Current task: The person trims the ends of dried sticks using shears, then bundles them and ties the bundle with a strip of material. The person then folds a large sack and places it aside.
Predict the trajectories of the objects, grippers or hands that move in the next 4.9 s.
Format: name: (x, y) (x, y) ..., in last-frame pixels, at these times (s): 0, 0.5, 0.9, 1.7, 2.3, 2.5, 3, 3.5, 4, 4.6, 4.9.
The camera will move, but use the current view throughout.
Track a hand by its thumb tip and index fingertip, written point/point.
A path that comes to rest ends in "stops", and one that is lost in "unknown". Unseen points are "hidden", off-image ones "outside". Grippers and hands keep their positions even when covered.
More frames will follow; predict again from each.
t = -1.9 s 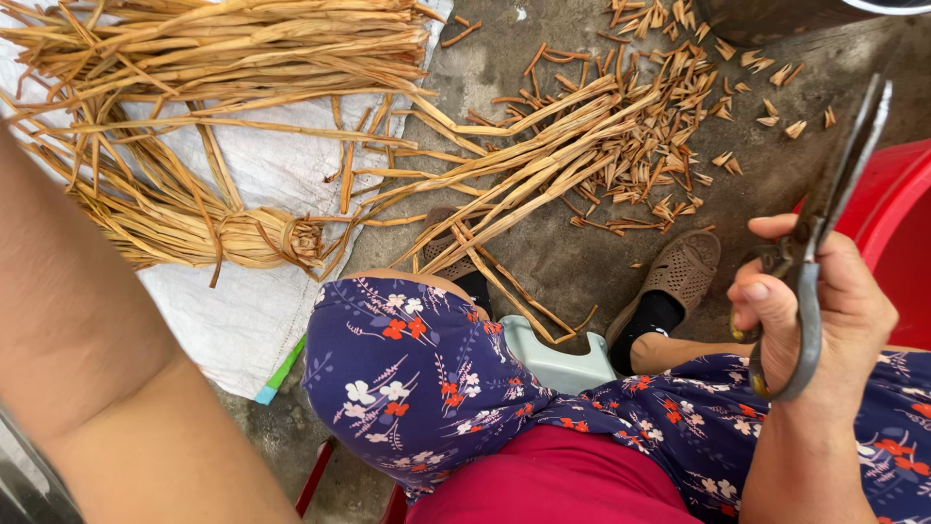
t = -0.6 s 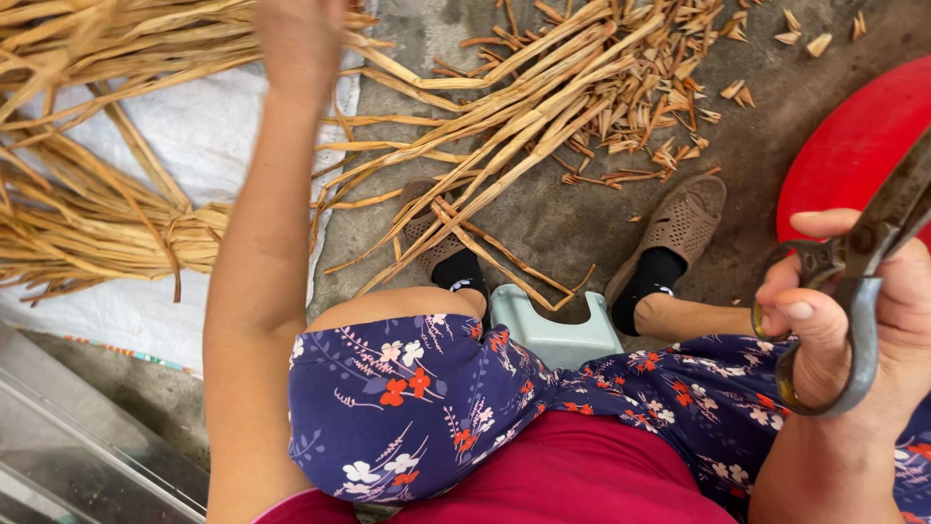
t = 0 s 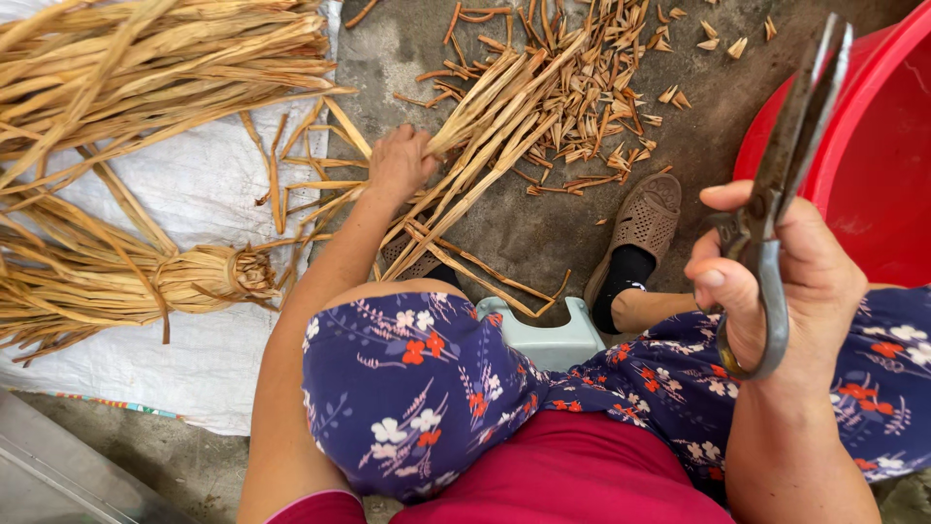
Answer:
metal shears: (762, 218) (759, 82) (795, 100) (860, 79) (837, 69) (801, 74) (650, 98) (642, 111) (701, 108) (830, 122) (829, 124)
thick bunch of dried stalks: (451, 134) (468, 159) (814, 369) (762, 294) (709, 258) (701, 244) (608, 180) (633, 183) (636, 182) (669, 201) (705, 226)
left hand: (429, 158)/(427, 140) (433, 78)/(450, 44) (551, 252)/(555, 171) (641, 150)/(667, 88) (625, 131)/(640, 117) (618, 124)/(629, 103) (561, 55)/(563, 32) (596, 81)/(599, 54) (600, 92)/(603, 58) (623, 124)/(637, 72) (636, 142)/(641, 94)
right hand: (698, 260)/(722, 201) (725, 139)/(718, 33) (706, 135)/outside (710, 128)/(829, 18) (703, 123)/(769, 16) (690, 109)/(769, 3) (576, 170)/(653, 59) (573, 168)/(637, 60) (624, 138)/(667, 82) (698, 121)/(789, 79) (709, 111)/(809, 77)

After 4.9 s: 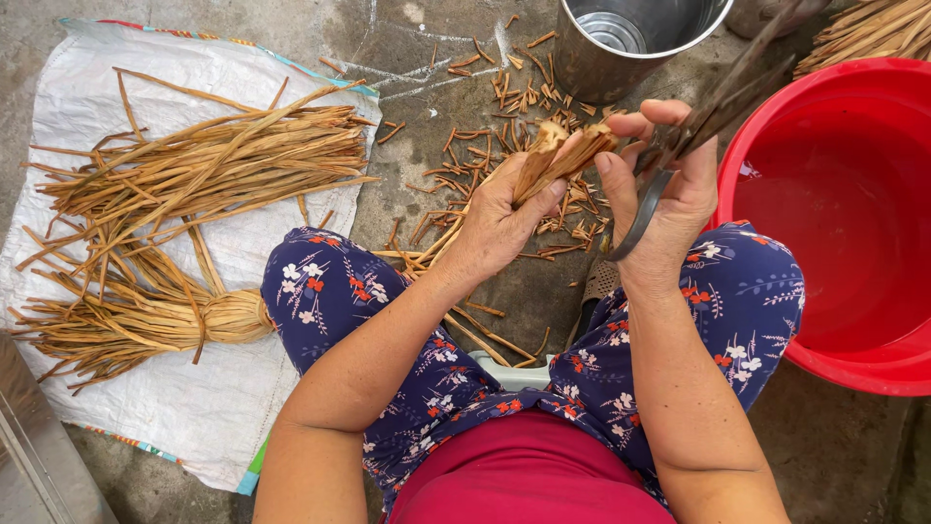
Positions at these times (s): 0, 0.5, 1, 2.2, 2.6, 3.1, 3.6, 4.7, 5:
metal shears: (669, 150) (681, 136) (590, 151) (610, 148) (620, 150) (629, 144) (549, 169) (607, 159) (620, 147)
thick bunch of dried stalks: (545, 172) (511, 164) (494, 156) (506, 158) (545, 174) (522, 173) (487, 148) (520, 168) (558, 183)
left hand: (561, 186)/(566, 161) (544, 170)/(540, 144) (525, 149)/(531, 133) (528, 150)/(537, 137) (579, 198)/(567, 140) (546, 183)/(549, 168) (514, 147)/(514, 134) (550, 165)/(552, 142) (574, 229)/(564, 180)
right hand: (593, 152)/(641, 120) (601, 148)/(648, 110) (536, 201)/(595, 119) (553, 174)/(584, 134) (562, 174)/(600, 136) (561, 170)/(603, 117) (517, 227)/(560, 142) (555, 193)/(599, 139) (563, 175)/(614, 123)

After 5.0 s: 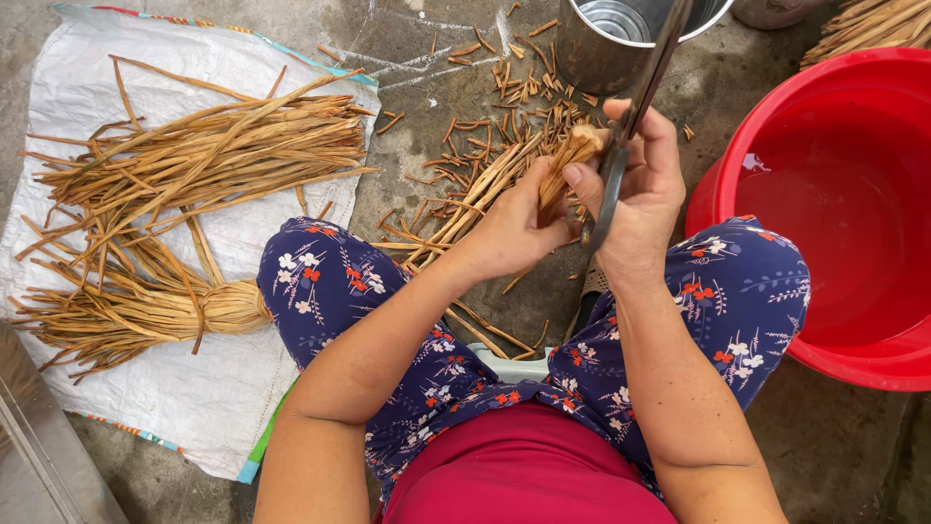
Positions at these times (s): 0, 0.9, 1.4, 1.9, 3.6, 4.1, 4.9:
metal shears: (621, 138) (641, 129) (565, 157) (555, 161) (657, 165) (714, 206) (676, 225)
thick bunch of dried stalks: (559, 175) (533, 177) (498, 154) (503, 157) hidden hidden hidden
left hand: (575, 221)/(565, 171) (552, 176)/(552, 160) (512, 130)/(512, 119) (513, 130)/(512, 126) unknown
right hand: (564, 167)/(616, 113) (591, 153)/(619, 105) (523, 214)/(569, 133) (514, 215)/(559, 146) (613, 181)/(630, 162) (664, 222)/(685, 201) (617, 242)/(656, 215)

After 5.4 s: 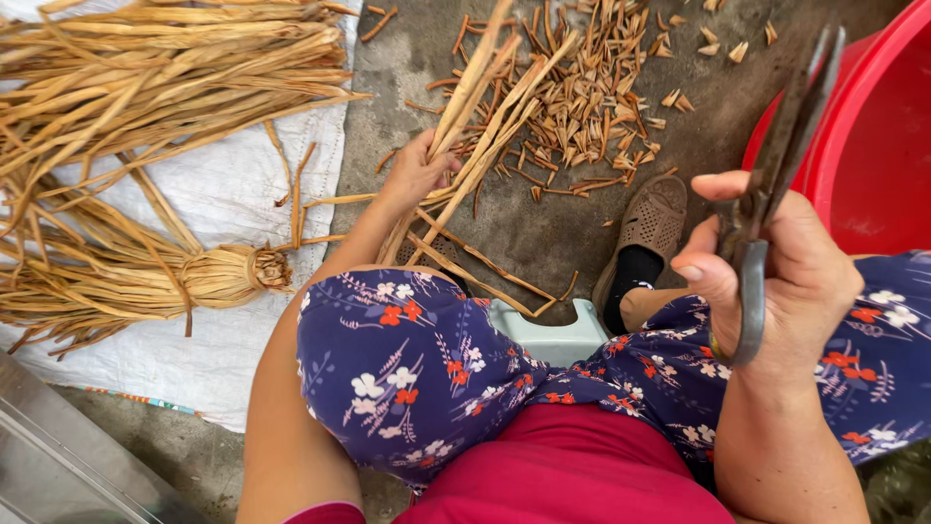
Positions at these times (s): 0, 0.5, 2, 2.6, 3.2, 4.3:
metal shears: (754, 226) (781, 62) (880, 64) (766, 96) (668, 116) (761, 128)
small bunch of dried stalks: (448, 131) (530, 155) (687, 193) (658, 179) (631, 156) (627, 167)
left hand: (453, 153)/(455, 143) (481, 126)/(492, 115) (625, 165)/(641, 144) (620, 130)/(631, 108) (602, 108)/(605, 92) (608, 124)/(618, 99)
right hand: (680, 251)/(715, 190) (689, 121)/(728, 30) (730, 112)/(835, 20) (670, 140)/(755, 42) (586, 185)/(678, 72) (658, 139)/(720, 93)

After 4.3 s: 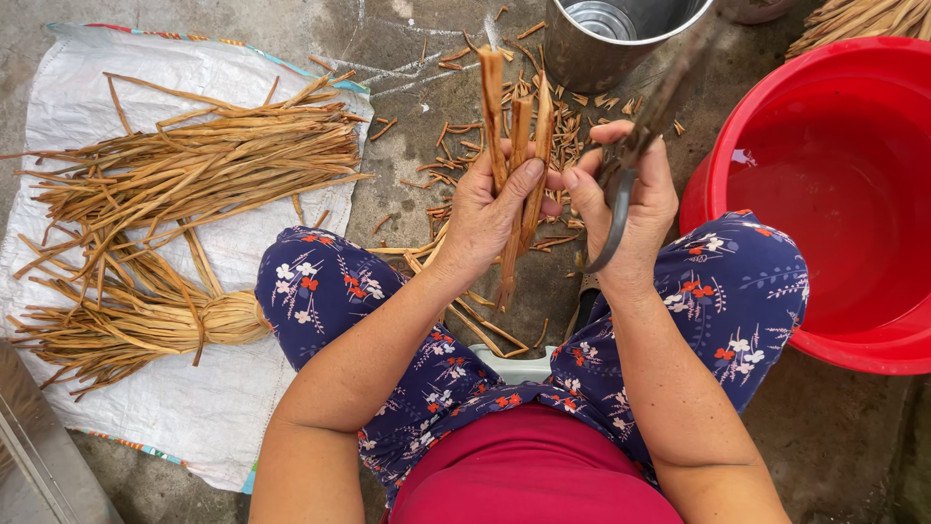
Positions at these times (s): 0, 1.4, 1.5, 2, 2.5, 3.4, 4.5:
metal shears: (630, 153) (656, 139) (638, 141) (554, 165) (554, 170) (655, 140) (550, 168)
small bunch of dried stalks: (515, 163) (526, 182) (515, 174) (495, 153) (499, 153) (546, 183) (499, 164)
left hand: (532, 167)/(542, 153) (552, 193)/(551, 183) (541, 178)/(542, 169) (517, 154)/(520, 145) (521, 154)/(524, 147) (575, 216)/(563, 154) (517, 152)/(515, 145)
right hand: (561, 167)/(596, 133) (581, 159)/(619, 113) (567, 167)/(609, 109) (506, 212)/(553, 139) (515, 201)/(539, 154) (581, 163)/(619, 119) (501, 217)/(544, 150)

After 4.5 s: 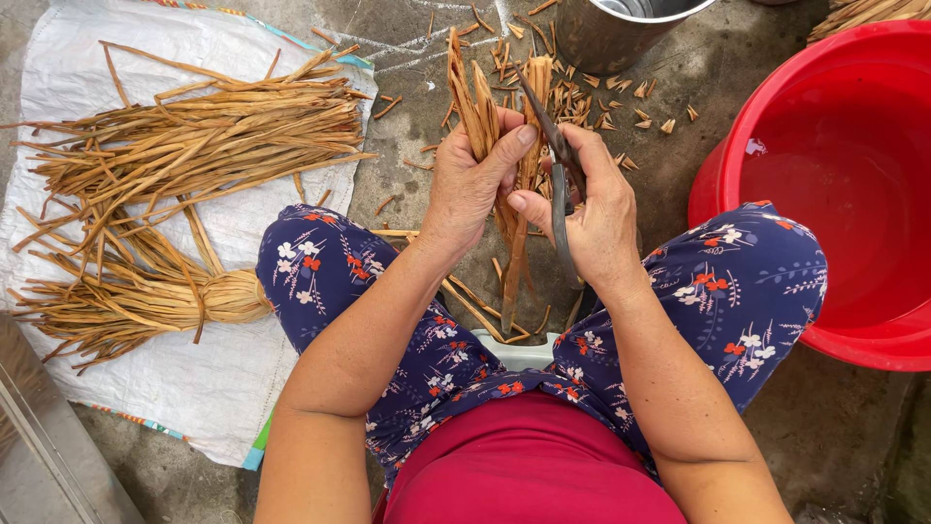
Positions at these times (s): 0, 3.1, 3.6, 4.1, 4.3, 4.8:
metal shears: (559, 151) (727, 222) (703, 224) (650, 209) (652, 210) (638, 198)
bent dried stalk: (495, 320) (495, 320) (496, 314) (490, 274) (502, 270) (404, 246)
right hand: (507, 201)/(553, 132) (674, 245)/(699, 209) (653, 253)/(680, 209) (601, 234)/(627, 189) (604, 235)/(631, 186) (588, 222)/(613, 167)

